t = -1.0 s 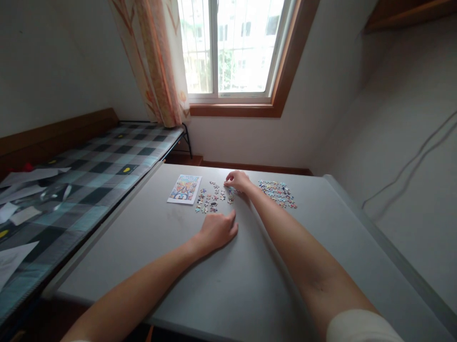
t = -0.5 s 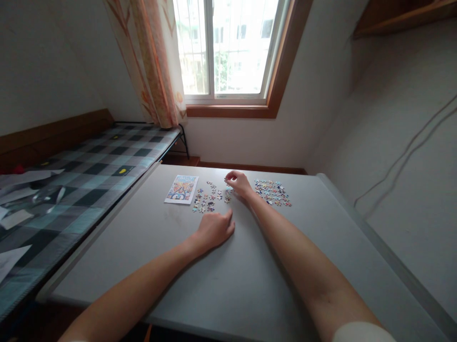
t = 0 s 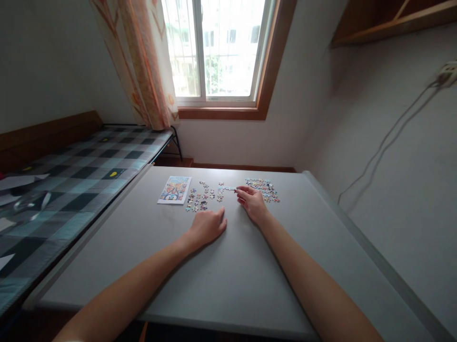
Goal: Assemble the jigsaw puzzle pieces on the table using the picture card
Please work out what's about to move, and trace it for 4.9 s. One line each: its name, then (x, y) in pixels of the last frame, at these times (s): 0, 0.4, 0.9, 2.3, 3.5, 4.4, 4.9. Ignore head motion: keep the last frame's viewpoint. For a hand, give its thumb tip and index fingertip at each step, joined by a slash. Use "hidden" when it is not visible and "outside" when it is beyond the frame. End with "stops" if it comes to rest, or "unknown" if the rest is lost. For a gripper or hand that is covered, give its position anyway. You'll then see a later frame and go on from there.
small jigsaw puzzle piece: (235, 191) (233, 196) (227, 198) (229, 200) (227, 202) stops
left hand: (226, 220)/(223, 211) (226, 219)/(223, 211) (224, 217)/(221, 198) (224, 218)/(222, 198) (225, 217)/(222, 204) (225, 218)/(221, 211) (224, 217)/(221, 212)
right hand: (237, 190)/(238, 188) (235, 194)/(237, 194) (229, 201)/(227, 198) (231, 200)/(230, 198) (230, 203)/(227, 201) stops

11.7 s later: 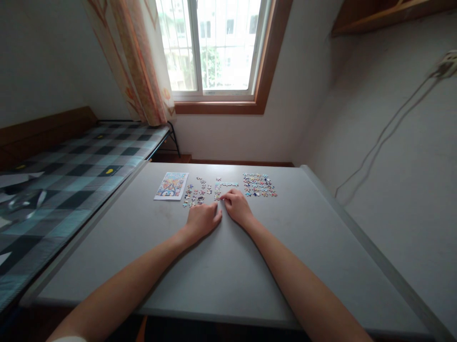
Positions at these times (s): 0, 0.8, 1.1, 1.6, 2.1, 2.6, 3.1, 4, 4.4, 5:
left hand: (220, 211)/(216, 208) (220, 211)/(216, 207) (219, 210)/(215, 200) (219, 210)/(216, 200) (219, 210)/(216, 200) (219, 210)/(216, 199) (219, 210)/(214, 203) stops

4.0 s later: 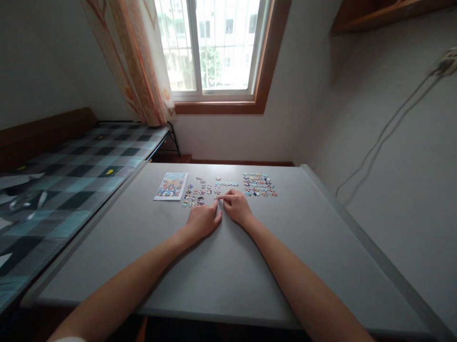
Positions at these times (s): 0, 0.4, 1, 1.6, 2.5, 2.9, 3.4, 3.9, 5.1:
small jigsaw puzzle piece: (218, 179) (218, 179) (218, 179) (218, 179) (218, 179) (218, 179) (218, 178) (219, 179) (228, 180)
right hand: (224, 200)/(218, 199) (224, 200)/(217, 199) (225, 200)/(219, 200) (225, 199)/(219, 198) (221, 177)/(224, 178) (218, 179)/(221, 178) (220, 178)/(220, 177) (219, 180)/(222, 178) (227, 183)/(226, 181)

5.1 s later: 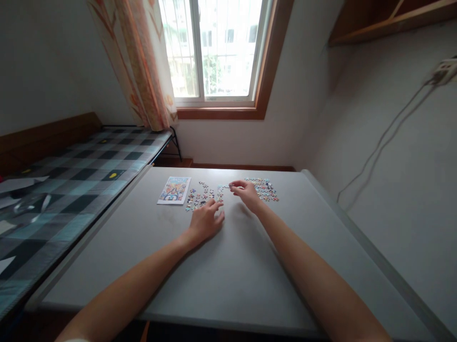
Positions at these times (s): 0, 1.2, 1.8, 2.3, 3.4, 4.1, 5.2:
small jigsaw puzzle piece: (231, 185) (224, 203) stops
right hand: (230, 188)/(229, 186) (227, 205)/(224, 203) stops

